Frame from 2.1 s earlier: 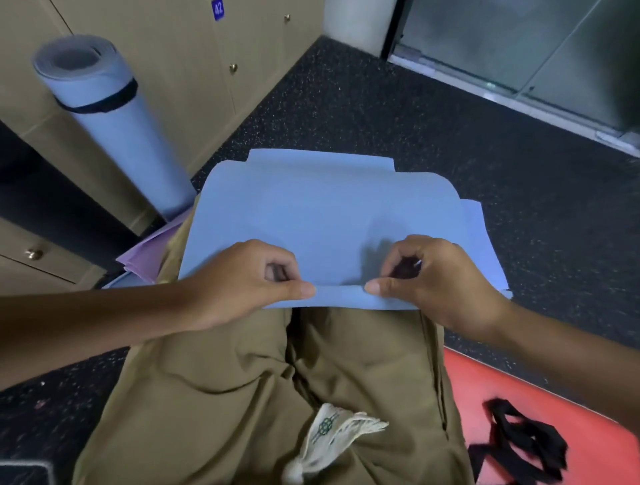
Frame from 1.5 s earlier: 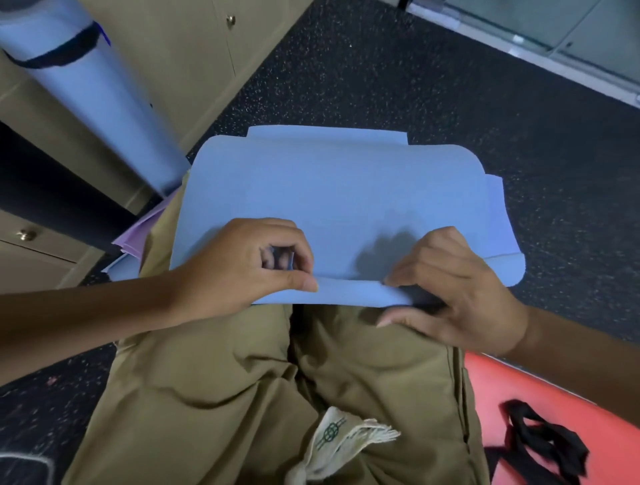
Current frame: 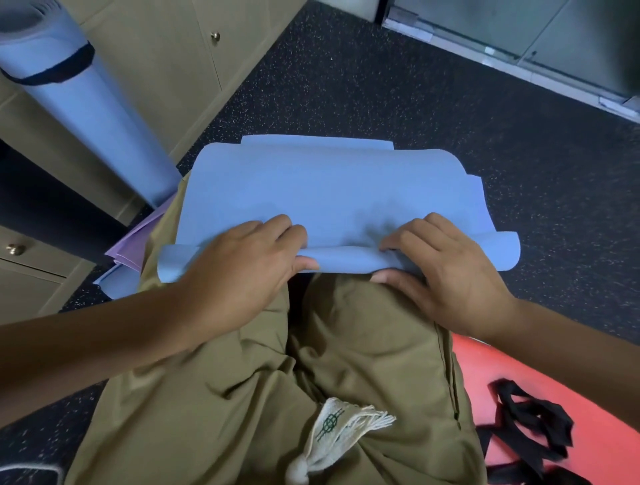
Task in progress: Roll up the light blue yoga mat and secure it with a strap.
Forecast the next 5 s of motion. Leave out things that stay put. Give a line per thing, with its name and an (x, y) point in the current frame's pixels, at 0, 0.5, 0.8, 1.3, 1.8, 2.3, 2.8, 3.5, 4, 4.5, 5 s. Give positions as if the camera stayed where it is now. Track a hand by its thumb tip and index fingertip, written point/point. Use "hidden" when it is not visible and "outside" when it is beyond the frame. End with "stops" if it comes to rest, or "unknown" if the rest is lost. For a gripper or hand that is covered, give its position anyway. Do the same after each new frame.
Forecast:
light blue yoga mat: (333, 212) (332, 203) (332, 191) (331, 186) (336, 191) (336, 186) (330, 183) (337, 168) (328, 166) (333, 160) (328, 154)
left hand: (317, 252)/(283, 254) (316, 234)/(288, 238) (318, 221)/(292, 215) (326, 252)/(311, 217) (323, 237)/(306, 218) (320, 222)/(305, 197) (319, 218)/(291, 203) (322, 172)/(314, 168) (328, 191)/(302, 184) (328, 168)/(322, 153) (318, 153)/(308, 159)
right hand: (375, 267)/(386, 246) (368, 245)/(386, 238) (369, 231)/(397, 223) (371, 224)/(381, 204) (368, 216)/(391, 218) (371, 220)/(382, 207) (367, 208)/(376, 198) (362, 169)/(372, 175) (355, 159)/(373, 164) (354, 168)/(366, 158) (352, 142)/(356, 149)

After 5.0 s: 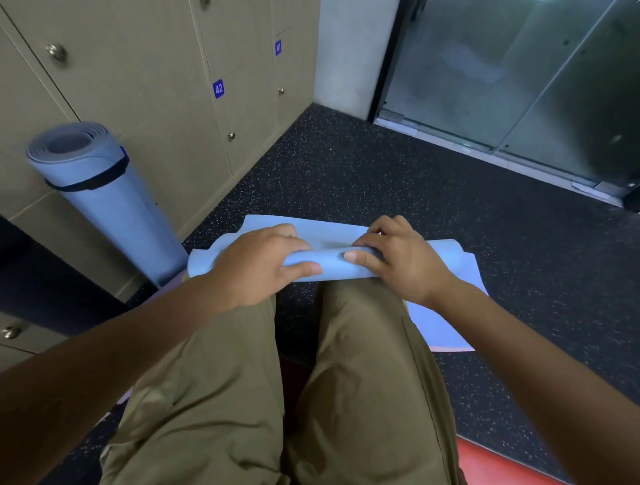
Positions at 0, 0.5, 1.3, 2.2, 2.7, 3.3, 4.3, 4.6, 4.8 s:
light blue yoga mat: (328, 260) (334, 250) (333, 240) (334, 241) (332, 241) (331, 247) (338, 240) (346, 212) (350, 194)
left hand: (319, 264)/(309, 261) (323, 238)/(317, 234) (326, 264)/(297, 234) (328, 252)/(298, 236) (326, 250)/(301, 227) (331, 246)/(312, 251) (331, 232)/(304, 219) (329, 215)/(303, 187) (328, 206)/(301, 170)
right hand: (350, 252)/(353, 251) (356, 231)/(362, 245) (355, 232)/(362, 232) (350, 212)/(367, 241) (355, 215)/(367, 244) (363, 224)/(367, 248) (370, 250)/(375, 226) (378, 225)/(392, 198) (388, 216)/(406, 177)

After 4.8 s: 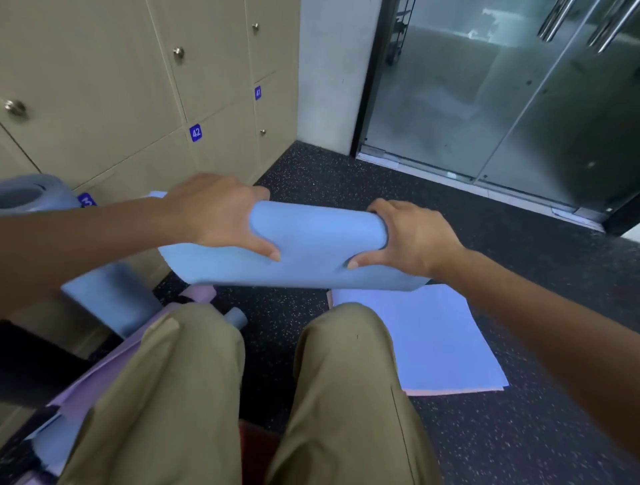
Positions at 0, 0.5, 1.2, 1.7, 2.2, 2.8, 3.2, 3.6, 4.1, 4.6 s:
light blue yoga mat: (308, 243) (288, 362) (276, 419) (266, 402) (273, 377) (267, 354) (274, 340) (275, 326) (282, 313) (291, 300)
left hand: (282, 258)/(256, 219) (229, 425)/(197, 330) outside/(214, 400) (237, 459)/(218, 376) (242, 415)/(235, 367) (256, 382)/(236, 327) (254, 348)/(251, 317) (255, 314)/(257, 289) (278, 359)/(254, 287) (285, 333)/(263, 287)
right hand: (349, 266)/(368, 222) (351, 435)/(376, 334) outside/(345, 399) (315, 467)/(325, 385) (316, 420)/(333, 344) (306, 374)/(311, 328) (321, 334)/(333, 311) (321, 303)/(324, 301) (320, 276)/(337, 298) (339, 287)/(362, 279)

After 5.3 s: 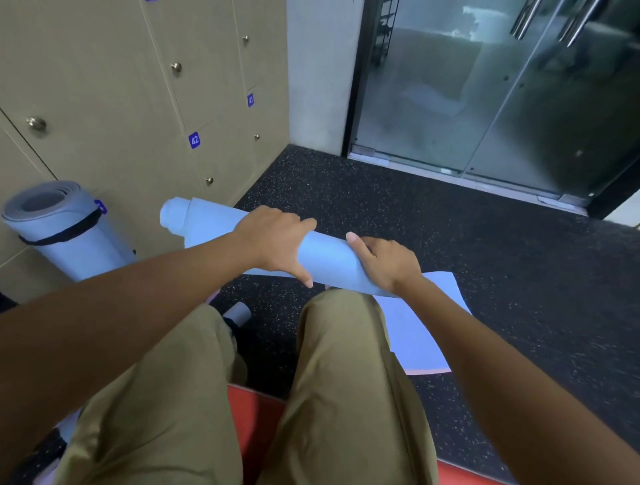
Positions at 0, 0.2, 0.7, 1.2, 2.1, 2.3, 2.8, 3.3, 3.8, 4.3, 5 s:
light blue yoga mat: (305, 252) (309, 248) (316, 231) (299, 251) (273, 289) (269, 304) (276, 295) (281, 295) (287, 288) (307, 244) (281, 247)
left hand: (310, 285)/(298, 235) (314, 275)/(298, 230) (318, 265)/(298, 226) (318, 277)/(299, 227) (292, 304)/(279, 271) (289, 322)/(276, 286) (290, 316)/(277, 290) (293, 317)/(284, 286) (299, 312)/(291, 283) (324, 257)/(315, 234) (322, 243)/(314, 218)
right hand: (351, 235)/(356, 258) (379, 235)/(389, 247) (379, 176)/(392, 156) (295, 207)/(312, 168) (273, 276)/(260, 241) (277, 294)/(259, 261) (276, 295)/(256, 268) (287, 292)/(266, 266) (291, 287)/(274, 260) (330, 207)/(329, 177) (358, 167)/(364, 145)

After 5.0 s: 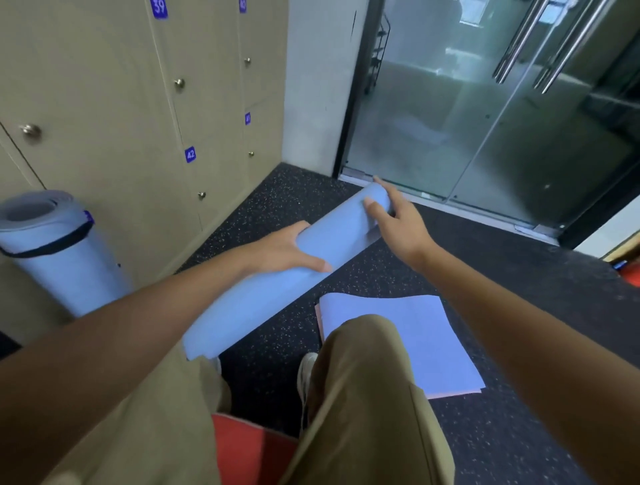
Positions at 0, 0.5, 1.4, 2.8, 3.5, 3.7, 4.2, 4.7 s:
light blue yoga mat: (288, 272) (326, 283) (369, 354) (356, 354) (358, 355) (357, 353) (365, 352) (365, 350)
black elastic strap: hidden outside outside (558, 451) (594, 435) (585, 420) (592, 399) (594, 406)
left hand: (331, 270)/(321, 243) (366, 300)/(361, 266) (435, 413)/(429, 353) (428, 404)/(417, 343) (426, 402)/(415, 341) (424, 396)/(414, 342) (429, 388)/(416, 339) (430, 387)/(414, 339)
right hand: (369, 197)/(374, 176) (448, 253)/(447, 228) outside (542, 426)/(506, 394) (526, 406)/(517, 382) (521, 404)/(512, 359) (531, 382)/(528, 346) (515, 393)/(523, 341)

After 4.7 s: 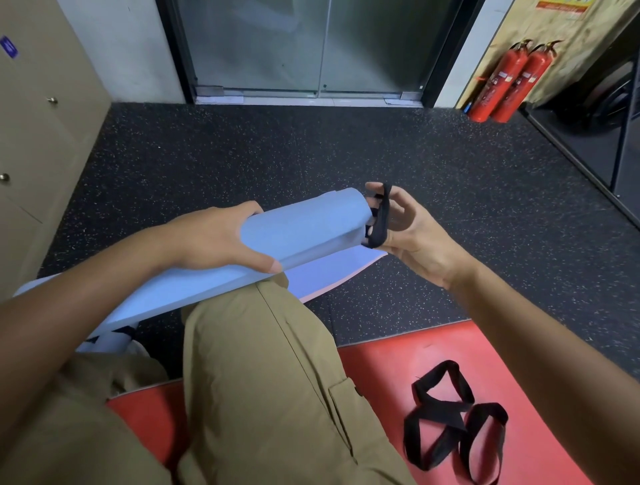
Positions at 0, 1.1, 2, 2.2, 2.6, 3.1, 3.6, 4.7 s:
light blue yoga mat: (215, 264) (210, 292) (108, 387) (123, 372) (123, 351) (120, 328) (122, 317) outside
black elastic strap: (380, 217) (241, 123) (109, 267) (126, 270) (108, 271) (107, 257) (108, 245) (10, 117)
left hand: (284, 268)/(270, 232) (255, 288)/(227, 222) (50, 213)/(56, 253) (83, 234)/(66, 280) (57, 235)/(56, 279) (35, 237)/(32, 236) (33, 240)/(62, 212) (51, 161)/outside
right hand: (362, 239)/(365, 193) (239, 184)/(201, 107) (125, 306)/(25, 208) (145, 283)/(60, 176) (119, 270)/(116, 96) (137, 253)/(139, 221) (146, 239)/(133, 200) (142, 169)/(148, 167)

